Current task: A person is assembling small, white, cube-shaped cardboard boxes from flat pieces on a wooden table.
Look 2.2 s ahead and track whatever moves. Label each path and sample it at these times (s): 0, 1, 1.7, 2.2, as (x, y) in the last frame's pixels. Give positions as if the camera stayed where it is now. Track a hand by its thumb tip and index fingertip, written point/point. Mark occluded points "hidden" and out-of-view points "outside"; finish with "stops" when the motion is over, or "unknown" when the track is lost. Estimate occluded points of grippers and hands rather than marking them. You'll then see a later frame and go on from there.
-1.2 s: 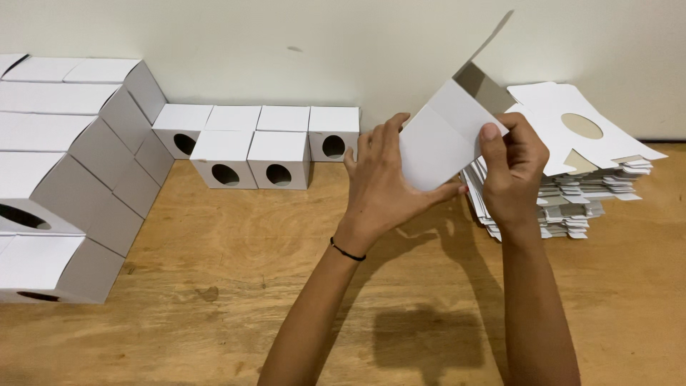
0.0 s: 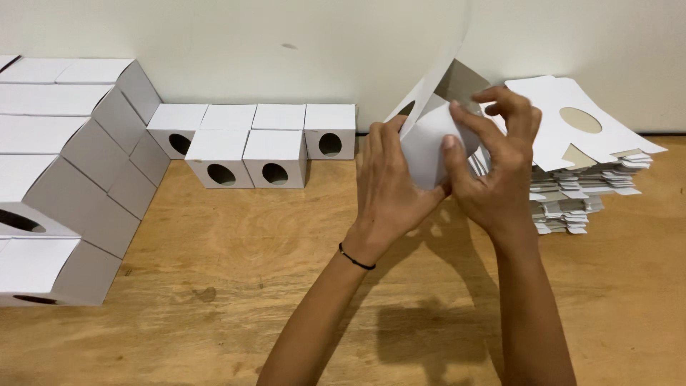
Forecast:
partly folded white cardboard box: (437, 127) (425, 129) (446, 150) (451, 156)
left hand: (451, 187)/(407, 126) (438, 180)/(394, 114) (438, 219)/(425, 131) (439, 219)/(433, 135)
right hand: (451, 140)/(452, 108) (436, 143)/(445, 136) (507, 132)/(503, 123) (483, 125)/(472, 128)

